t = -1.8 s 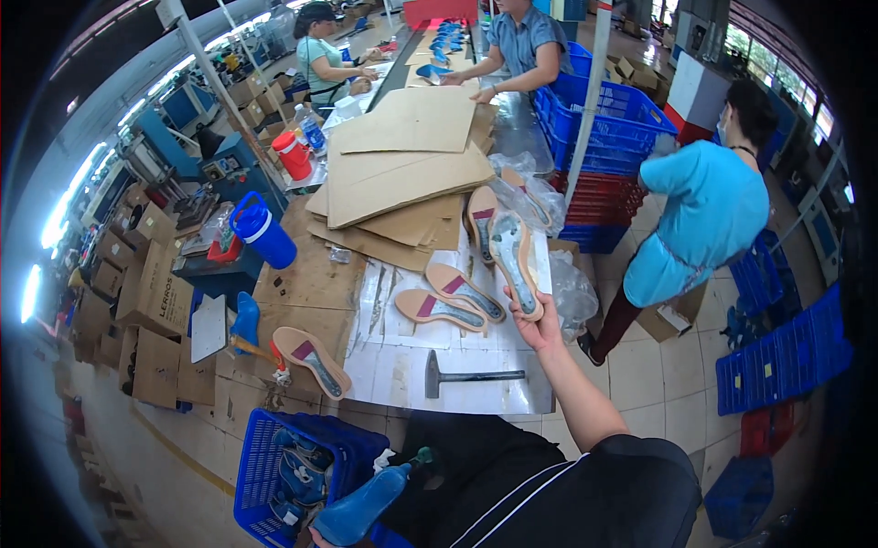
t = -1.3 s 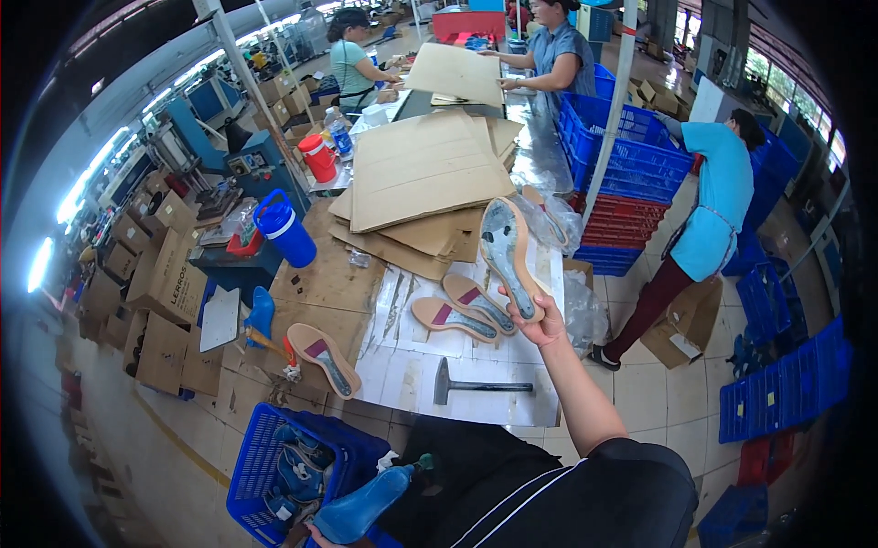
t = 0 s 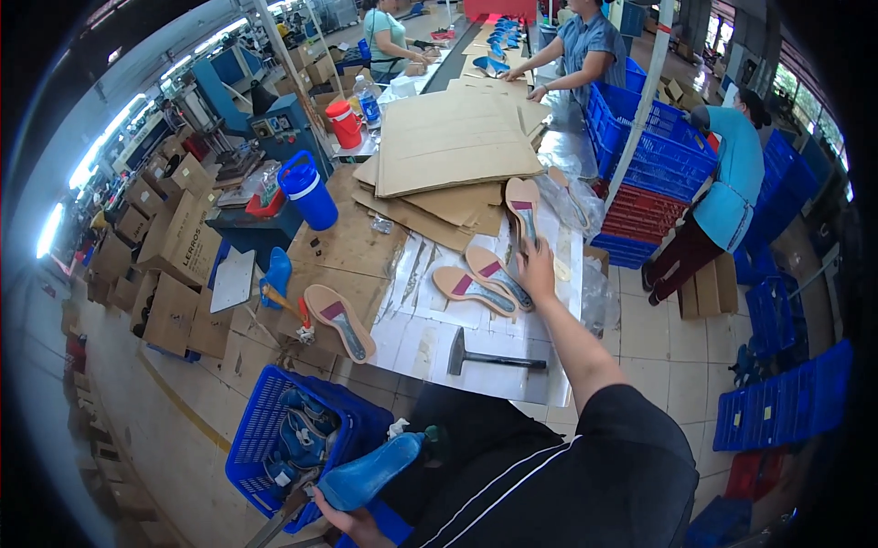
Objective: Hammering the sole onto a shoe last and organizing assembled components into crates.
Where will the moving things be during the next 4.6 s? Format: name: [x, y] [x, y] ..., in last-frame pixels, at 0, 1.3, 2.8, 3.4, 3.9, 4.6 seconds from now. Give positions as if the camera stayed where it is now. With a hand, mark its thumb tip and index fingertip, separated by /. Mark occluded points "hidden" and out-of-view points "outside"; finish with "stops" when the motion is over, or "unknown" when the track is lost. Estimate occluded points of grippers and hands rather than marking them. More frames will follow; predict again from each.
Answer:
tan sole with purple patch: [498, 277] [380, 474] [391, 482] [393, 484] [396, 485] [403, 482]
left hand: [312, 492]/[328, 478] [332, 507]/[333, 482] [383, 520]/[356, 492] [384, 523]/[355, 493] [387, 525]/[358, 493] [387, 525]/[362, 495]
right hand: [515, 257]/[524, 237] [409, 474]/[376, 466] [417, 465]/[386, 442] [415, 435]/[401, 428] stops

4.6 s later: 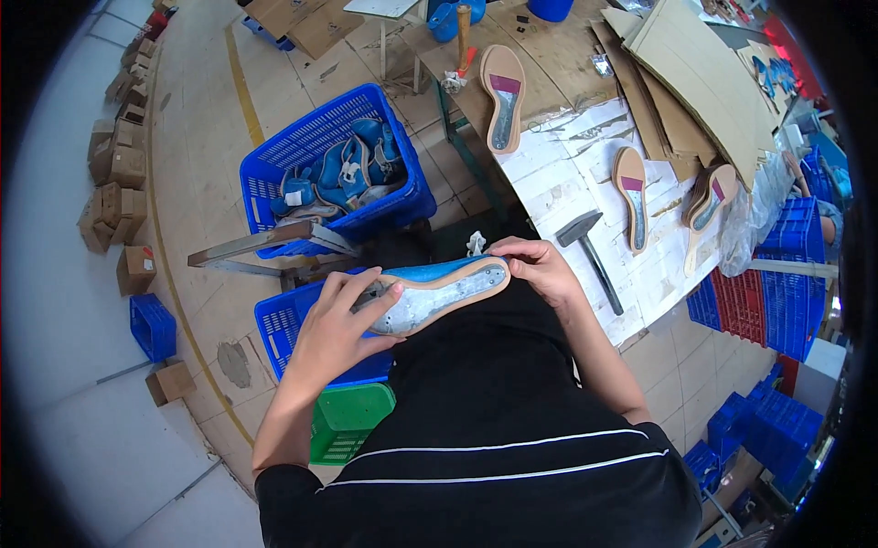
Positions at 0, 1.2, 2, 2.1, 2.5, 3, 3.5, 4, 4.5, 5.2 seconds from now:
blue shoe last: [432, 275] [431, 276] [422, 277] [420, 277] [421, 274] [410, 280] [416, 284] [423, 287] [439, 277] [437, 277]
tan sole with purple patch: [435, 297] [435, 297] [426, 302] [425, 301] [425, 299] [415, 305] [427, 312] [424, 307] [447, 294] [447, 294]
left hand: [393, 339]/[403, 291] [398, 340]/[405, 292] [398, 337]/[404, 289] [399, 337]/[406, 290] [384, 340]/[405, 292] [374, 339]/[403, 294] [432, 344]/[410, 297] [439, 322]/[458, 299] [439, 330]/[456, 299] [434, 331]/[453, 296]
right hand: [506, 267]/[491, 252] [510, 265]/[493, 253] [481, 306]/[462, 265] [481, 304]/[463, 265] [477, 311]/[461, 261] [448, 305]/[419, 263] [450, 305]/[421, 268] [448, 302]/[422, 267] [531, 238]/[516, 228] [566, 238]/[574, 227]

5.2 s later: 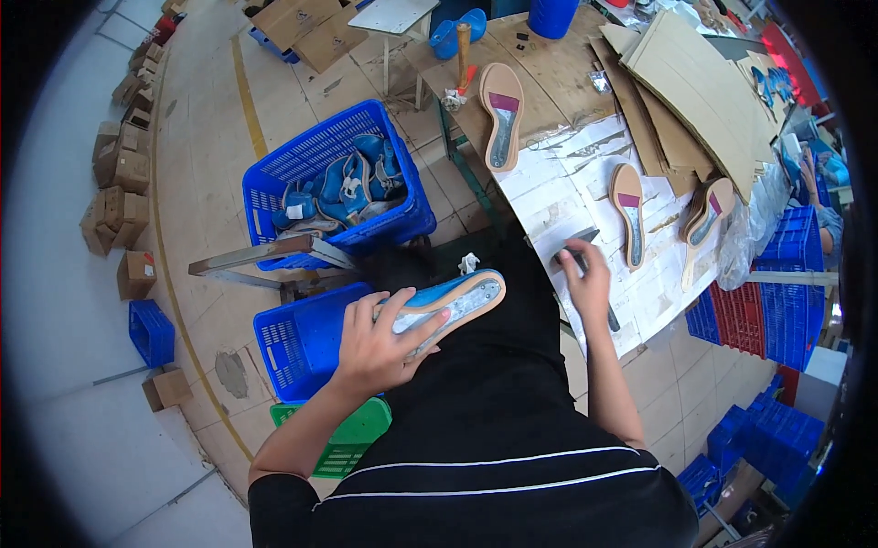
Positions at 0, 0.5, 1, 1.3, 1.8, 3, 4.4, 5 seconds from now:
tan sole with purple patch: [443, 310] [446, 308] [441, 310] [440, 310] [442, 310] [444, 314] [427, 298] [418, 301]
black hammer: [591, 274] [584, 290] [555, 317] [531, 314] [603, 372] [519, 319] [596, 261] [596, 276]
left hand: [430, 346]/[449, 312] [424, 341]/[446, 310] [423, 342]/[447, 310] [425, 338]/[451, 310] [432, 341]/[449, 310] [432, 341]/[448, 308] [363, 309]/[355, 276] [402, 314]/[353, 266]
right hand: [562, 255]/[571, 244] [574, 269]/[575, 279] [541, 329]/[555, 325] [525, 329]/[535, 323] [560, 369]/[555, 352] [548, 329]/[553, 316] [592, 265]/[598, 262] [478, 321]/[468, 276]

